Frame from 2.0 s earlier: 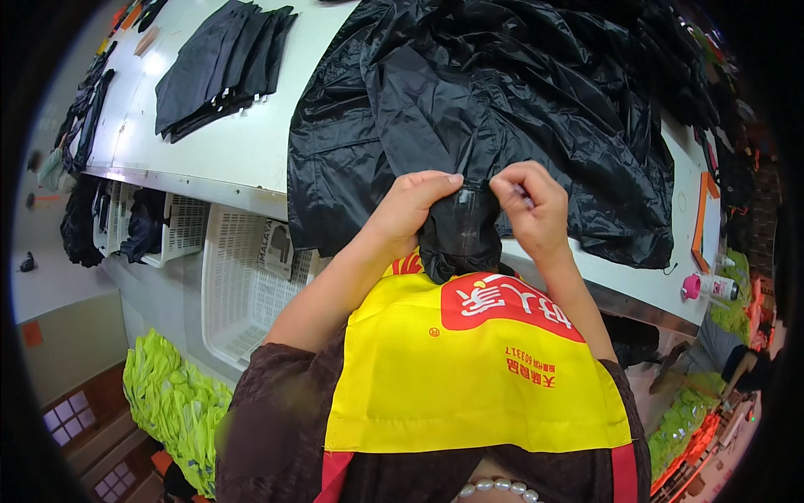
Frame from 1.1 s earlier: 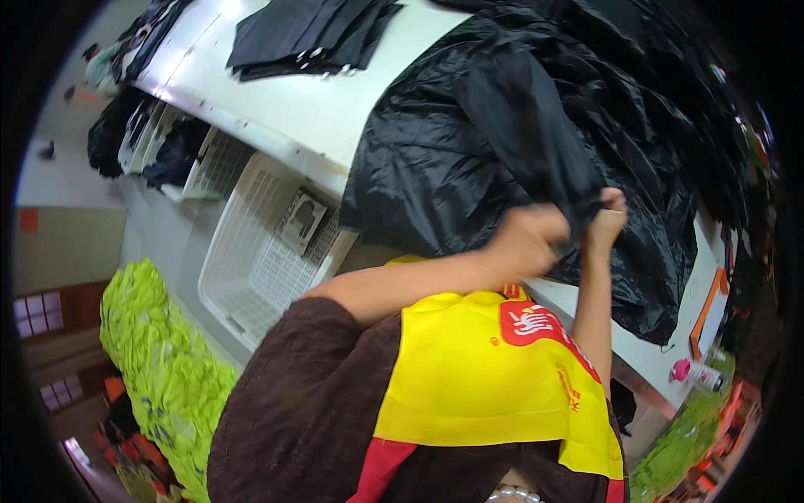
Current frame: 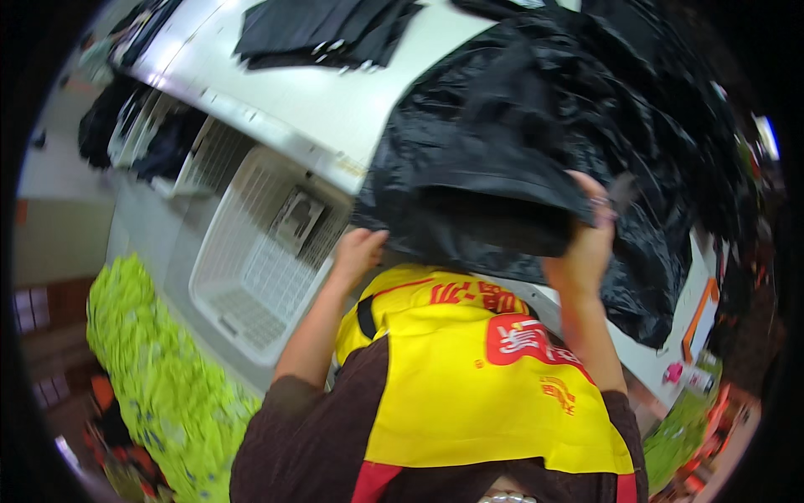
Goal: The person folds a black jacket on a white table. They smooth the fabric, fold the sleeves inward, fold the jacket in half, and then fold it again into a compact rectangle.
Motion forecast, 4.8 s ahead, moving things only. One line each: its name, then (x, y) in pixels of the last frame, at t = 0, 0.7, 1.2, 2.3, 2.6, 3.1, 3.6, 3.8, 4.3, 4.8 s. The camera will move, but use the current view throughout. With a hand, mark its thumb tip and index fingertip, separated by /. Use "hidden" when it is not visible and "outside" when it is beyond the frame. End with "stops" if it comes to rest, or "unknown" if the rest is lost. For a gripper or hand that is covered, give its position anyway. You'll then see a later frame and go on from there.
black jacket: (528, 163) (587, 200) (565, 197) (600, 215) (618, 219) (627, 211) stops
pink-handled thread snips: (612, 197) hidden hidden (657, 389) (703, 288) (701, 285) (691, 304) (690, 311) (679, 319) (692, 316)
left hand: (378, 226)/(375, 238) (537, 277)/(557, 241) (415, 121)/(414, 111) (551, 321)/(539, 294) (599, 257)/(585, 254) (629, 247)/(624, 231) (627, 282)/(624, 283) (621, 273)/(621, 283) (624, 280)/(622, 294) (629, 287)/(629, 293)
right hand: (586, 194)/(572, 176) (636, 286)/(641, 277) (619, 315)/(625, 304) (639, 380)/(631, 382) (679, 271)/(673, 268) (654, 266)/(649, 267) (645, 288)/(632, 294) (644, 292)/(640, 284) (631, 296)/(639, 291) (642, 296)/(641, 298)

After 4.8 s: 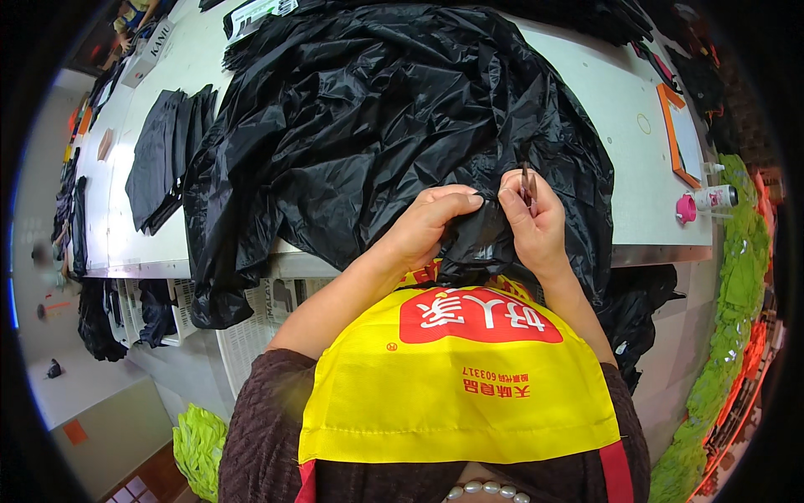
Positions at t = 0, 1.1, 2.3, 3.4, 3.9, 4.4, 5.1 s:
black jacket: (402, 138) (409, 144) (422, 138) (441, 121) (388, 152) (348, 163) (285, 275)
pink-handled thread snips: (528, 189) (525, 218) (507, 225) hidden (662, 182) stops
left hand: (474, 199)/(480, 204) (466, 196)/(481, 204) (445, 264)/(454, 234) (433, 232)/(446, 221) (249, 262)/(226, 232) unknown
right hand: (501, 195)/(504, 196) (523, 224)/(528, 207) (489, 225)/(504, 220) (572, 200)/(577, 187) (570, 128)/(572, 121) (416, 199)/(430, 158) (275, 271)/(274, 261)

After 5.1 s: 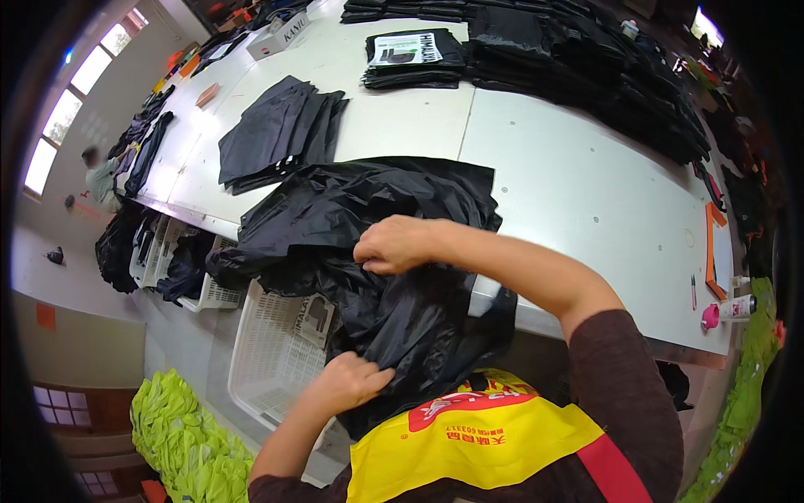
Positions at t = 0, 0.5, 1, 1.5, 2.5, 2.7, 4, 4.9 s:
black jacket: (383, 277) (323, 384) (449, 172) (503, 182) (484, 190) (496, 174) (571, 226) (554, 216)
left hand: (375, 389)/(385, 374) (133, 385)/(131, 381) outside (443, 233)/(428, 208) (364, 193)/(358, 186) (327, 113)/(326, 116) (635, 105)/(634, 105) (569, 285)/(580, 254)
right hand: (376, 270)/(375, 261) (475, 445)/(477, 397) (668, 4)/(671, 12) (619, 268)/(606, 263) (657, 226)/(657, 230) (720, 182)/(722, 186) (749, 264)/(746, 244) (707, 284)/(698, 262)

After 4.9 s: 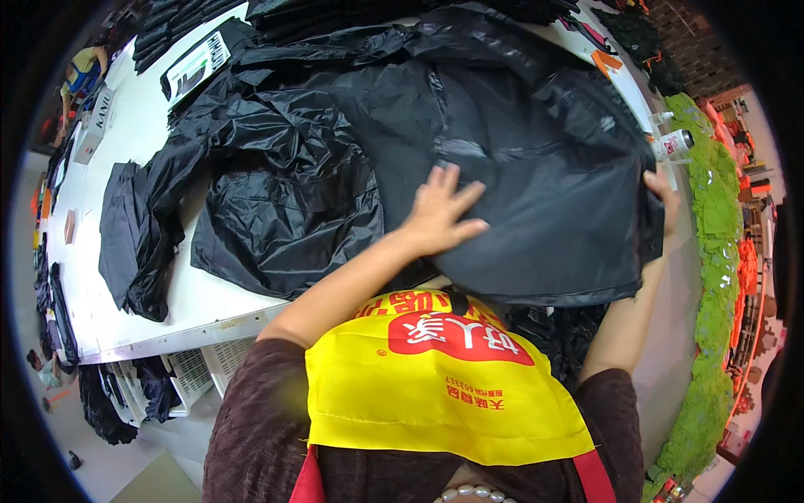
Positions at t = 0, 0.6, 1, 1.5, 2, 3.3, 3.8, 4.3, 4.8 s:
black jacket: (421, 163) (368, 169) (363, 175) (358, 176) (352, 178) (343, 186) (339, 176) stops
left hand: (475, 220)/(472, 180) (473, 211)/(456, 196) (457, 199)/(454, 210) (460, 201)/(458, 212) (475, 210)/(463, 213) (367, 294)/(368, 325) (392, 241)/(405, 240) (394, 228)/(403, 224) (391, 227)/(400, 222)
right hand: (641, 172)/(619, 146) (487, 181)/(501, 188) (481, 192)/(490, 168) (458, 236)/(464, 233) (484, 227)/(468, 214) (400, 206)/(402, 209) (406, 213)/(408, 209) (423, 231)/(424, 219) (420, 231)/(425, 207)

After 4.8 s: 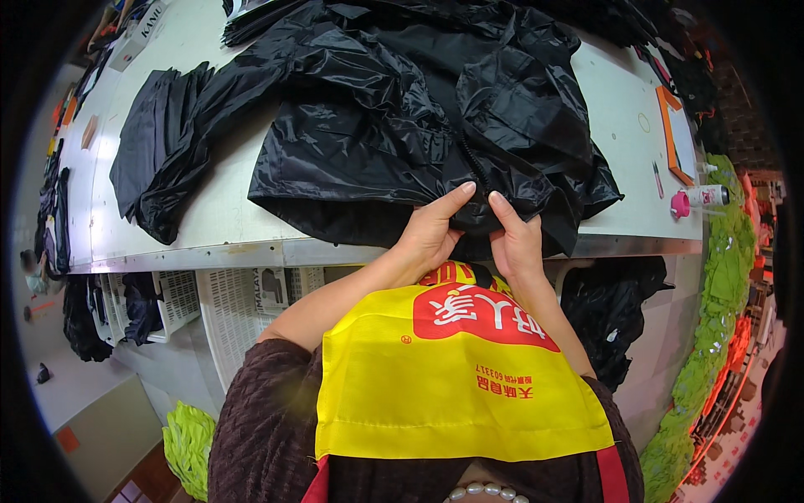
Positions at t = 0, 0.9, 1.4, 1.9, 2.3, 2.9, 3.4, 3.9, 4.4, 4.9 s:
black jacket: (427, 119) (429, 123) (432, 108) (428, 116) (368, 121) (379, 141) (406, 112) (413, 148) (398, 138) (386, 136)
left hand: (466, 186)/(473, 184) (468, 198)/(462, 183) (462, 204)/(458, 189) (410, 213)/(392, 194) (256, 174)/(249, 167) (238, 178)/(239, 174) (184, 202)/(187, 206) (233, 168)/(232, 169) (234, 155)/(238, 158) (238, 167)/(243, 156)
right hand: (495, 197)/(502, 177) (520, 221)/(532, 225) (486, 218)/(484, 203) (565, 124)/(573, 107) (606, 291)/(604, 276) (468, 93)/(495, 75) (637, 59)/(628, 49) (574, 89)/(578, 78) (446, 187)/(426, 178) (274, 167)/(290, 166)

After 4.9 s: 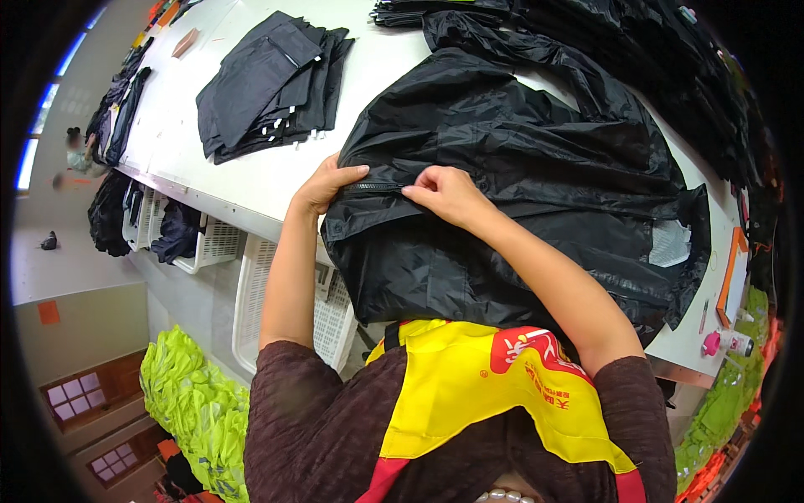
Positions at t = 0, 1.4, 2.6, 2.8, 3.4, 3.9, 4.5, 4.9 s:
black jacket: (509, 195) (505, 200) (557, 215) (557, 215) (512, 205) (502, 204) (503, 205) (507, 210)
pink-handled thread snips: (703, 317) (703, 317) (697, 313) (701, 307) (479, 254) (474, 239) (461, 243) (557, 221)
left hand: (366, 170)/(369, 157) (428, 222)/(422, 209) (423, 230)/(418, 227) (426, 228)/(421, 226) (433, 226)/(425, 223) (433, 226)/(421, 224) (435, 228)/(426, 228) (370, 217)/(369, 222)
right hand: (409, 192)/(421, 194) (451, 215)/(455, 219) (693, 321)/(693, 326) (702, 308)/(695, 309) (490, 260)/(496, 251) (487, 244)/(498, 242) (470, 245)/(483, 239) (562, 227)/(562, 218)

